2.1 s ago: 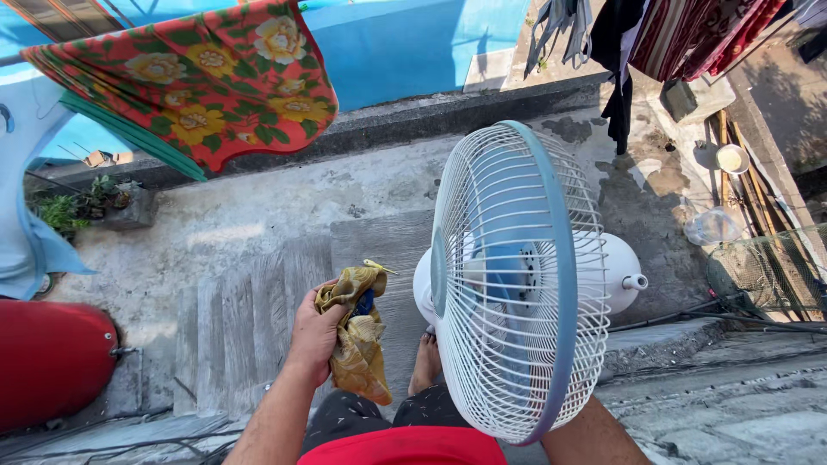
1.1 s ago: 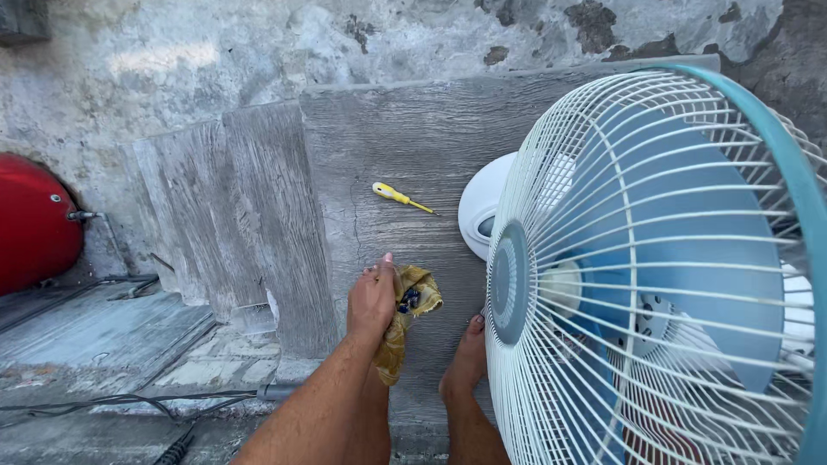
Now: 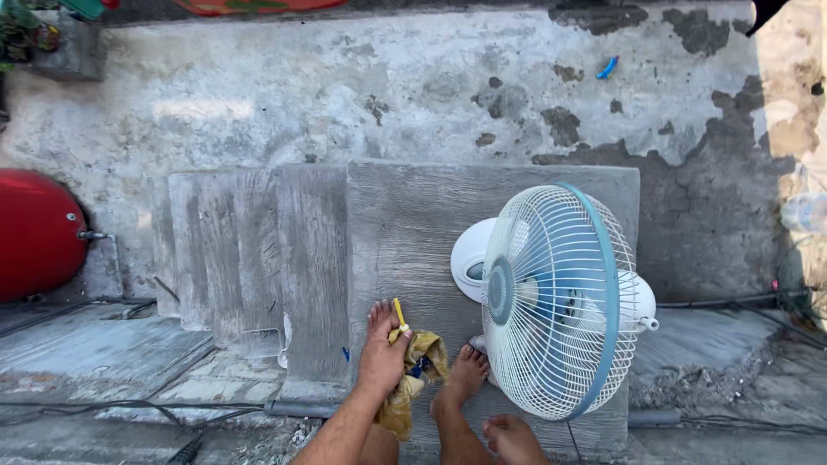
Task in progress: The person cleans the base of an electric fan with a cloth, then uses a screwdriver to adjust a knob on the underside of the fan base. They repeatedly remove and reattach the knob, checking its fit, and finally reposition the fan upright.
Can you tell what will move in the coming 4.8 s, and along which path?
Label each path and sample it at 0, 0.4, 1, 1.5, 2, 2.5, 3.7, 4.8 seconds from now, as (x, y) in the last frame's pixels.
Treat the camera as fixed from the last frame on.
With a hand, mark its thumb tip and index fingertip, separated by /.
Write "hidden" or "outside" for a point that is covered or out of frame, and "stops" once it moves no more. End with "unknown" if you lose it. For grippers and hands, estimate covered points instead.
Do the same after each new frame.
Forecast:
yellow patterned cloth: (408, 381) outside (165, 439) outside outside outside outside (24, 17)
dark blue patterned rag: (417, 367) (336, 373) (117, 391) (76, 411) outside outside outside (86, 62)
yellow screwdriver: (399, 322) (429, 445) (198, 307) (79, 359) outside outside outside (132, 81)
left hand: (412, 327)/(397, 307) (401, 431)/(390, 412) (68, 410)/(96, 380) outside outside outside outside outside
right hand: (473, 395)/(477, 396) (402, 414)/(393, 402) (154, 364)/(182, 349) (75, 409)/(92, 386) outside outside outside (70, 59)/(95, 68)

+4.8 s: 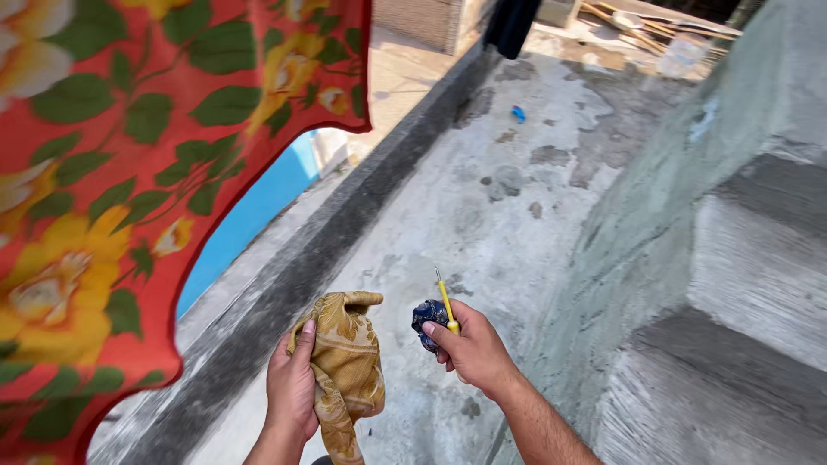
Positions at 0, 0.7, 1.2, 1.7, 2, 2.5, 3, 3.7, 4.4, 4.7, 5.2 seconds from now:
white and blue electric fan: hidden outside outside outside outside outside (826, 196) stops
yellow patterned cloth: (344, 368) (489, 397) outside (754, 304) (826, 298) stops
dark blue patterned rag: (429, 322) (666, 372) outside outside (791, 242) (773, 222) (775, 251) (751, 236) (767, 238) (768, 230) (746, 243)
yellow screwdriver: (447, 306) (565, 424) outside outside (820, 212) (775, 193) outside outside outside outside outside
left hand: (309, 325)/(322, 322) (469, 375)/(507, 354) (661, 257)/(679, 254) outside outside outside (784, 207)/(813, 194) (749, 190)/(770, 205) (748, 245)/(770, 220) (759, 235)/(778, 204) (740, 255)/(757, 224)
right hand: (427, 327)/(427, 324) (520, 384)/(546, 378) outside outside (796, 214)/(812, 227) (765, 199)/(777, 196) (824, 227)/outside outside (826, 303)/outside stops

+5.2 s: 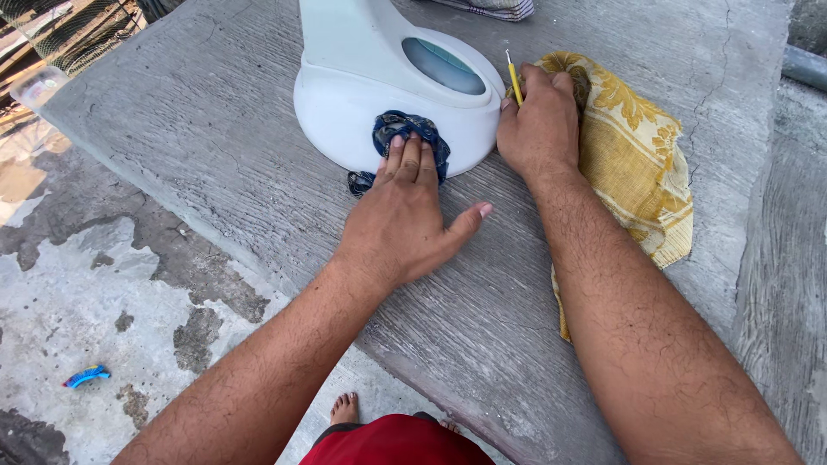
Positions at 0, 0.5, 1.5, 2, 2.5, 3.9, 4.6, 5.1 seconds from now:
white and blue electric fan: (375, 62) (375, 62) outside outside outside outside outside outside
dark blue patterned rag: (407, 142) (420, 160) (420, 160) (420, 160) (420, 160) (493, 25) (499, 33) (497, 47)
yellow screwdriver: (514, 83) (507, 32) outside outside outside hidden hidden hidden
left hand: (478, 200)/(409, 143) (372, 90)/(306, 31) outside outside outside outside outside outside
right hand: (511, 104)/(530, 70) (506, 67)/(510, 34) outside outside outside (521, 68)/outside (532, 66)/outside (536, 80)/outside

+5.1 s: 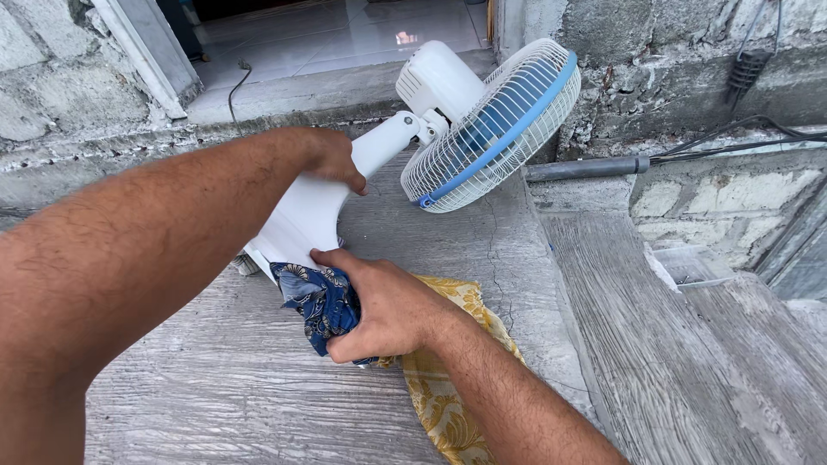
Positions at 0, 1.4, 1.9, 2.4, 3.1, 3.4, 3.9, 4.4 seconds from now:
white and blue electric fan: (407, 136) (258, 263) (277, 243) (229, 226) (237, 234) (241, 251) (246, 253) (281, 264)
dark blue patterned rag: (323, 304) outside (230, 293) (223, 268) (277, 251) (314, 294) (234, 273) (293, 294)
left hand: (366, 198)/(345, 177) (270, 438)/(304, 384) (222, 300)/(244, 287) (177, 165)/(168, 122) (242, 191)/(244, 157) (239, 192)/(244, 158) (232, 189)/(243, 161) (257, 191)/(277, 180)
right hand: (347, 355)/(323, 253) (297, 459)/(293, 424) outside/(270, 388) (239, 272)/(232, 251) (286, 268)/(295, 250) (305, 322)/(313, 321) (242, 275)/(242, 264) (296, 312)/(298, 312)

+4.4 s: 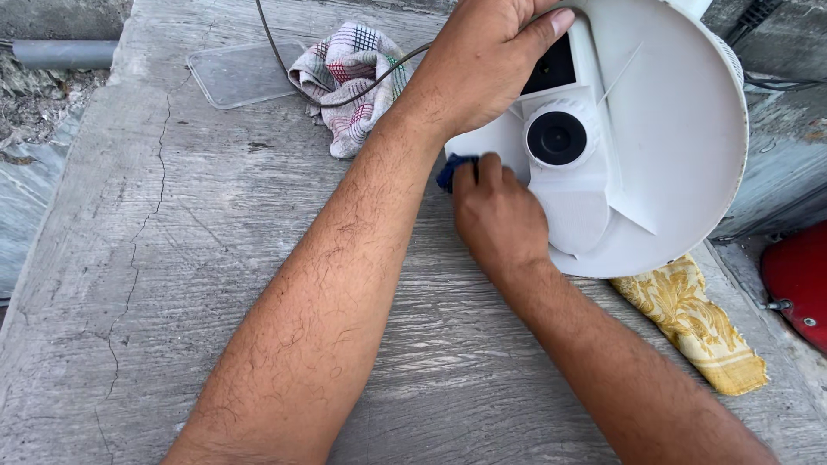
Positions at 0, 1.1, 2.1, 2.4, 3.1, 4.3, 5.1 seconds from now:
white and blue electric fan: (614, 129) (706, 59) (650, 101) (687, 123) (694, 119) (708, 121) (686, 145)
dark blue patterned rag: (454, 172) (575, 18) (634, 179) (618, 237) (546, 338) stops
left hand: (565, 21)/(581, 10) (517, 3)/outside (511, 5)/outside (621, 53)/(641, 25) (628, 147)/(547, 125) (528, 153)/(525, 156) (593, 153)/(533, 142)
right hand: (474, 193)/(477, 193) (598, 64)/(599, 3) (652, 220)/(652, 216) (647, 261)/(665, 238) (741, 141)/(721, 140) (777, 50)/(736, 19) (770, 52)/(728, 28)

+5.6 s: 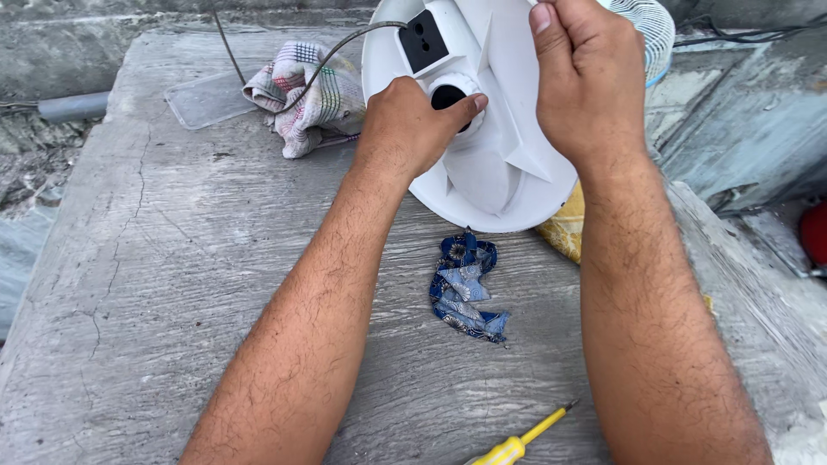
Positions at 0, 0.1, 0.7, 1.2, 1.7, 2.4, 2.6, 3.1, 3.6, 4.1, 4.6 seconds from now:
white and blue electric fan: (504, 97) (502, 88) (484, 52) (488, 62) (508, 67) (500, 64) (488, 56) (459, 43) stops
round white ribbed knob with black center: (452, 103) (453, 95) (446, 85) (447, 91) (460, 93) (454, 91) (447, 92) (448, 86) (443, 87) stops
left hand: (480, 103)/(438, 116) (482, 101)/(441, 114) (441, 100)/(426, 102) (441, 96)/(429, 93) (449, 124)/(428, 119) (455, 131)/(430, 117) (456, 121)/(426, 79) (455, 120)/(419, 89) (408, 90)/(421, 79) (407, 97)/(426, 96) (405, 105)/(423, 107)
right hand: (542, 3)/(535, 23) outside/(548, 31) (566, 27)/(575, 70) outside/(540, 22) outside/(531, 29) outside/(534, 37) outside (486, 0)/(480, 42) (475, 10)/(478, 64) outside/(486, 50) outside/(478, 34)

